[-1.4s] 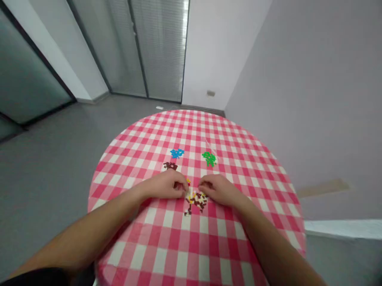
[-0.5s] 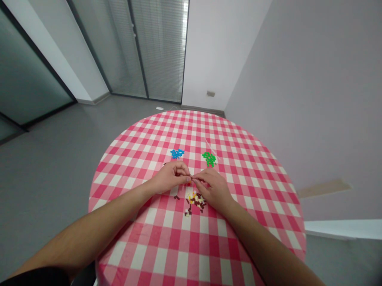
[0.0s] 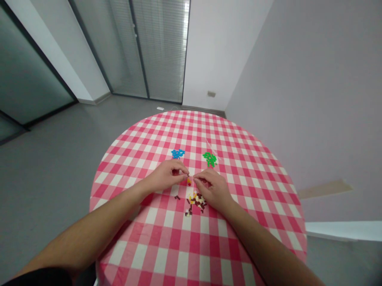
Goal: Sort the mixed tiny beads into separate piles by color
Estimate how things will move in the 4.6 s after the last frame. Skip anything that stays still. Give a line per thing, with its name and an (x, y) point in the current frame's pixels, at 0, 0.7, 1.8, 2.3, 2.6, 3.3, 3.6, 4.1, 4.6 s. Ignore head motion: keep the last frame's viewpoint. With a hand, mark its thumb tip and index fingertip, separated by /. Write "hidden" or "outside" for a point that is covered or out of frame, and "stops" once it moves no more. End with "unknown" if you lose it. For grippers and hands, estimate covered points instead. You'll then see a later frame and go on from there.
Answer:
small brown bead: (188, 176) (162, 166) hidden hidden hidden hidden hidden hidden hidden
small brown bead: (178, 198) (178, 198) (177, 197) (187, 186) (187, 180) (183, 178) (162, 162) (163, 165) (164, 165)
left hand: (186, 175)/(188, 176) (161, 168)/(162, 168) (163, 167)/(163, 169) (170, 165)/(170, 168) (185, 179)/(188, 181) (181, 177)/(182, 181) (161, 161)/(160, 164) (160, 166)/(160, 167) (161, 166)/(162, 167)
right hand: (195, 178)/(194, 180) (197, 177)/(195, 179) (178, 198)/(180, 200) (190, 187)/(188, 190) (192, 182)/(193, 183) (191, 181)/(193, 184) (196, 179)/(195, 180) stops

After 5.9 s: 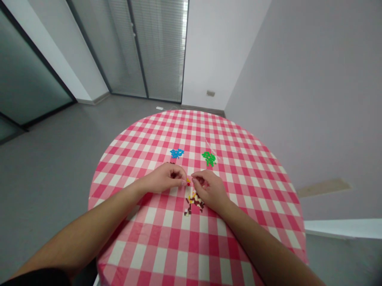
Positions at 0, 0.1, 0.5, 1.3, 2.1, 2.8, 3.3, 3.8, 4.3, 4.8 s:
small brown bead: (186, 182) (189, 177) (190, 178) (190, 176) (162, 165) (162, 166) hidden hidden hidden hidden
small brown bead: hidden hidden hidden hidden hidden hidden hidden (185, 203) (192, 177) (192, 177)
left hand: (186, 183)/(185, 185) (188, 178)/(190, 181) (190, 178)/(188, 179) (188, 176)/(190, 178) (160, 167)/(159, 167) (159, 168)/(160, 169) (158, 166)/(160, 167) (156, 160)/(158, 161) (186, 175)/(188, 174) (190, 177)/(191, 179)
right hand: (194, 179)/(191, 179) (193, 179)/(191, 179) (192, 179)/(189, 180) (193, 178)/(190, 178) (195, 177)/(192, 178) (194, 180)/(191, 181) (189, 197)/(189, 201) (186, 202)/(187, 206) (196, 178)/(191, 179) (194, 178)/(196, 172)

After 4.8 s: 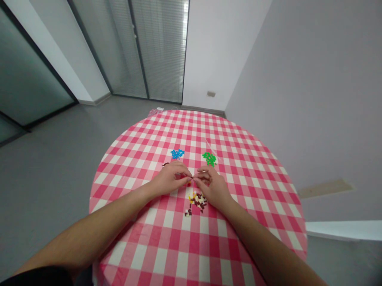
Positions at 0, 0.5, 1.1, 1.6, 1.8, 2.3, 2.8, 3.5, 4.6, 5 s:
small brown bead: (192, 177) (173, 169) (166, 172) hidden hidden hidden hidden hidden hidden hidden
small brown bead: hidden hidden hidden hidden hidden hidden (193, 196) (198, 175) (175, 163) (171, 173)
left hand: (191, 178)/(192, 180) (171, 170)/(172, 172) (163, 172)/(164, 173) (162, 170)/(164, 171) (163, 170)/(164, 170) (162, 164)/(164, 165) (164, 164)/(167, 165) (191, 176)/(192, 174) (174, 163)/(175, 165) (169, 175)/(172, 175)
right hand: (194, 179)/(197, 173) (202, 172)/(202, 170) (202, 174)/(200, 171) (201, 192)/(198, 194) (202, 195)/(196, 197) (199, 196)/(193, 197) (196, 196)/(193, 200) (201, 176)/(197, 175) (197, 181)/(201, 182) (198, 181)/(200, 183)

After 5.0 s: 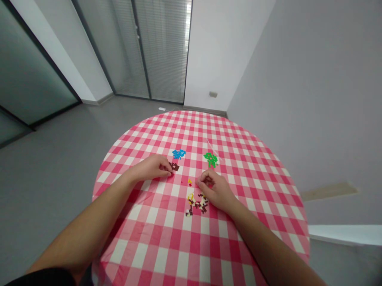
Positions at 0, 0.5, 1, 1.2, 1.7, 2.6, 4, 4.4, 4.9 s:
left hand: (170, 175)/(173, 175) (173, 174)/(176, 176) (173, 174)/(174, 176) (174, 173)/(174, 174) (173, 171)/(173, 174) (175, 171)/(174, 173) (181, 195)/(174, 192) (182, 188)/(179, 190) (182, 186)/(186, 187)
right hand: (199, 181)/(201, 183) (196, 188)/(193, 190) (196, 202)/(191, 205) (197, 203)/(192, 208) (195, 207)/(193, 212) (195, 201)/(191, 205) (209, 206)/(204, 205) (208, 203)/(200, 200) (205, 199)/(197, 201)

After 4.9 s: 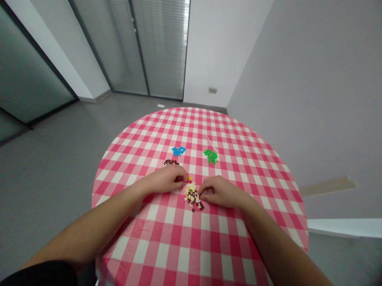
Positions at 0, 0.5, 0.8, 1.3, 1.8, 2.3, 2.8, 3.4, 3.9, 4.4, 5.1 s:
small brown bead: (200, 195) (198, 186) (196, 185) (190, 181) (170, 169) (171, 170) hidden hidden hidden hidden hidden
small brown bead: hidden hidden hidden hidden hidden (202, 207) (201, 204) (201, 194) (198, 184) (196, 183) (166, 168)
left hand: (182, 183)/(187, 184) (193, 185)/(195, 186) (193, 183)/(196, 187) (187, 180)/(187, 184) (167, 172)/(169, 173) (168, 172)/(170, 172) (169, 169)/(171, 170) (172, 167)/(172, 169) (196, 187)/(196, 187) (195, 185)/(195, 186) (165, 170)/(164, 170)
right hand: (205, 196)/(198, 198) (199, 185)/(202, 180) (196, 187)/(203, 182) (195, 185)/(200, 182) (198, 183)/(202, 184) (204, 197)/(200, 200) (206, 203)/(201, 206) (208, 197)/(201, 197) (202, 188)/(200, 187) (199, 186)/(197, 187) (198, 181)/(196, 185)

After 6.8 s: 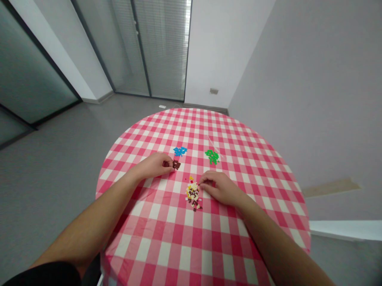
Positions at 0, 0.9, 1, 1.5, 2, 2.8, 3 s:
small brown bead: (199, 184) (196, 180) (195, 179) (176, 168) (172, 172) hidden hidden
left hand: (172, 169)/(172, 171) (194, 180)/(194, 182) (194, 180)/(194, 183) (175, 169)/(175, 172) (169, 173)/(168, 176) (168, 172)/(169, 174) (172, 172)/(171, 174)
right hand: (202, 184)/(199, 187) (198, 180)/(205, 178) (197, 180)/(206, 178) (203, 178)/(203, 179) (202, 181)/(201, 182) (197, 192)/(191, 196) (197, 195)/(191, 198)

